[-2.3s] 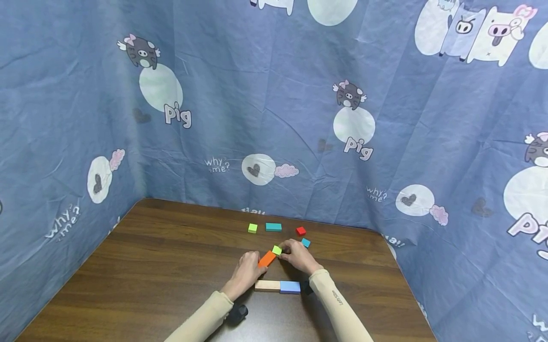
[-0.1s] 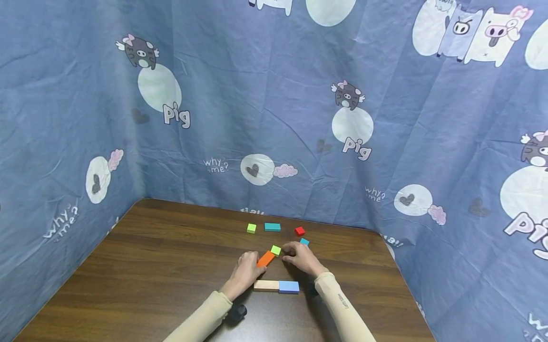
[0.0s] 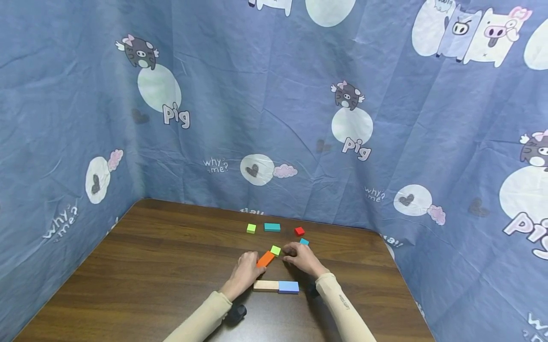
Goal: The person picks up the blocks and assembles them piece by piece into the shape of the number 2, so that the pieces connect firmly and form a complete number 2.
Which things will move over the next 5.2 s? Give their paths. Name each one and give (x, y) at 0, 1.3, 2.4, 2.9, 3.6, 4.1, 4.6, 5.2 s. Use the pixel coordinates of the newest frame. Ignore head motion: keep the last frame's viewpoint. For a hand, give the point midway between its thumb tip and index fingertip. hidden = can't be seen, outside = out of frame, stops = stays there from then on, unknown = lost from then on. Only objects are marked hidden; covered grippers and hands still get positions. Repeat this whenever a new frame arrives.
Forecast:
right hand: (275, 253) (291, 253) (297, 242) (297, 241) (297, 243) (296, 245) (294, 245) (291, 243)

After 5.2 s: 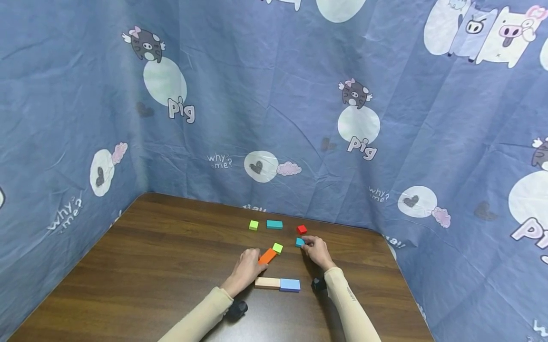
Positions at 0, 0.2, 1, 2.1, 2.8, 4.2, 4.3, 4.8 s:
small teal square block: (300, 242) (300, 242) (297, 241) (289, 240) (285, 239) (278, 238) stops
right hand: (294, 241) (292, 240) (291, 239) (283, 238) (279, 239) (272, 238) stops

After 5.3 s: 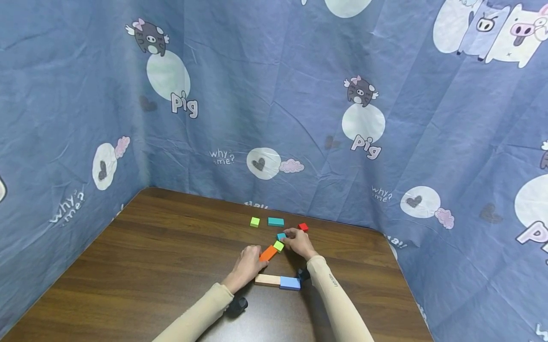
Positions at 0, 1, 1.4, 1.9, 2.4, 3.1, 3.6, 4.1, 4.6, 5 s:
right hand: (274, 235) (274, 236) (280, 238) (276, 245) (273, 243) (279, 237) (277, 237) (277, 236) (287, 233) (299, 232)

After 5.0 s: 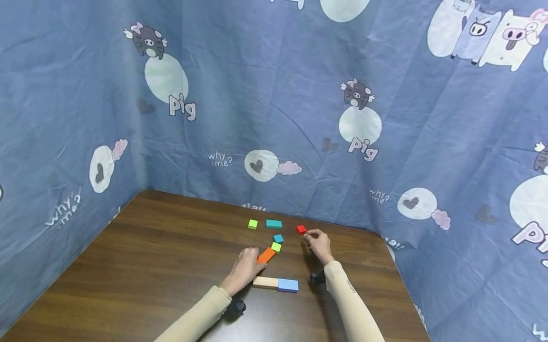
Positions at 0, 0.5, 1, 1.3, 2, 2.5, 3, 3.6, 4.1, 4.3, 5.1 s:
small red block: (301, 229) (301, 229) (300, 228) (300, 228) (300, 228) (299, 230) (299, 230) (296, 231) (289, 231) (287, 230) (283, 230)
right hand: (297, 233) (299, 231) (298, 228) (296, 228) (295, 229) (294, 229) (294, 230) (291, 231) (285, 230) (283, 231) (278, 231)

